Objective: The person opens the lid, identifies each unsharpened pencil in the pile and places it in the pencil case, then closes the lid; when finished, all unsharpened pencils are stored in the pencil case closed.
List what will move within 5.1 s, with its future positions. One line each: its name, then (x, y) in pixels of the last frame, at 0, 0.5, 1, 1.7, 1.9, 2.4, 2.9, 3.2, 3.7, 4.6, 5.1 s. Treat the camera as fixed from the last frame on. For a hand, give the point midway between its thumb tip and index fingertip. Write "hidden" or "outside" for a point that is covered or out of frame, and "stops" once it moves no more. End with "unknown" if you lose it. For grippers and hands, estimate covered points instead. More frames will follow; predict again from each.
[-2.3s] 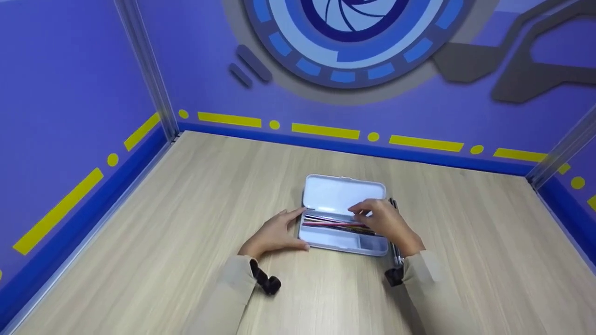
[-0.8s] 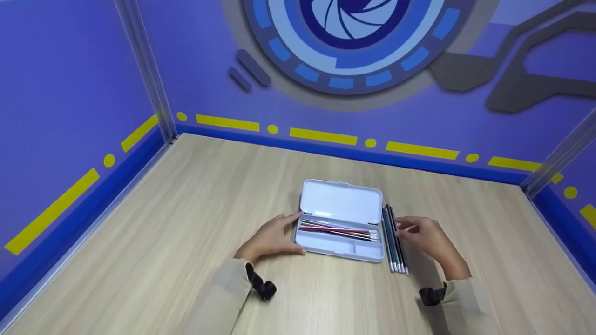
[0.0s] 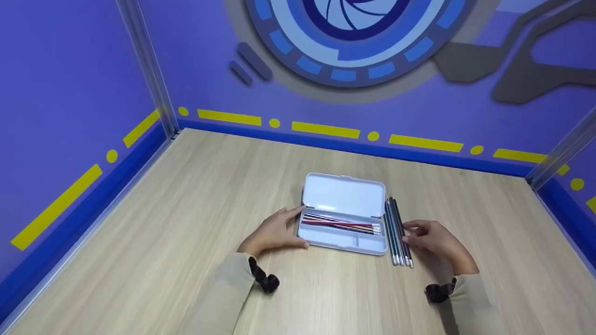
dark striped unsharpened pencil: (403, 233) (405, 233) (407, 233) (408, 225) (405, 219) (389, 207) (369, 206) (355, 211) (342, 219) hidden hidden
right hand: (405, 236) (406, 237) (407, 238) (409, 230) (407, 224) (395, 214) (378, 214) (365, 218) (354, 225) (358, 223) (378, 222)

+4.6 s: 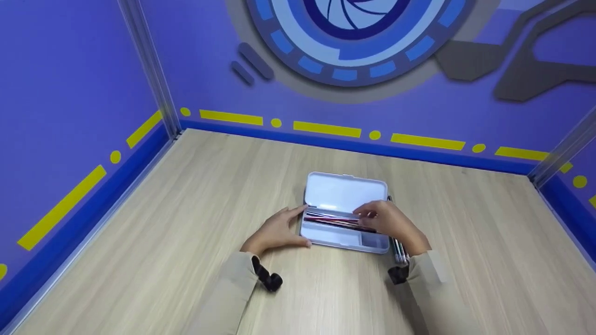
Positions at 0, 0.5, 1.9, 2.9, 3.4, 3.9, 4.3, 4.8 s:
dark striped unsharpened pencil: (400, 231) (400, 231) (400, 231) (404, 229) (407, 230) (407, 227) (405, 218) (389, 208)
right hand: (360, 222) (380, 221) (405, 232) (406, 233) (409, 234) (408, 229) (405, 222) (392, 213)

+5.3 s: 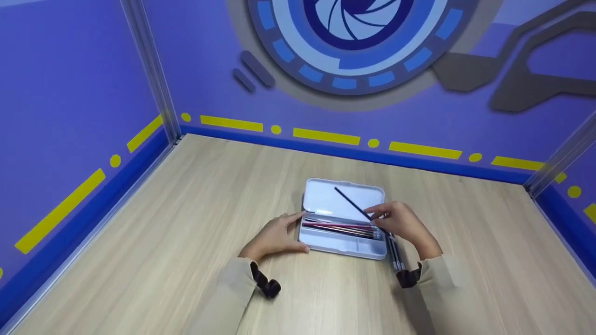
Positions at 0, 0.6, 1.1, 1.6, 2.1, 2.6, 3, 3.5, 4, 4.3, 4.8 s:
dark striped unsharpened pencil: (364, 213) (344, 219) (340, 221) (340, 225) hidden hidden hidden hidden hidden hidden hidden
right hand: (372, 221) (355, 227) (351, 228) (355, 229) (362, 220) (374, 198) (366, 188) (353, 186) (351, 188) (352, 190) (356, 199)

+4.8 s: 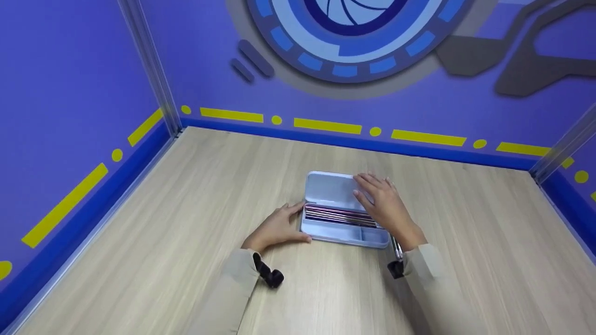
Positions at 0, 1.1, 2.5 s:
white hinged pencil case: (346, 209) (343, 222) (343, 223)
right hand: (357, 188) (355, 218) (351, 237)

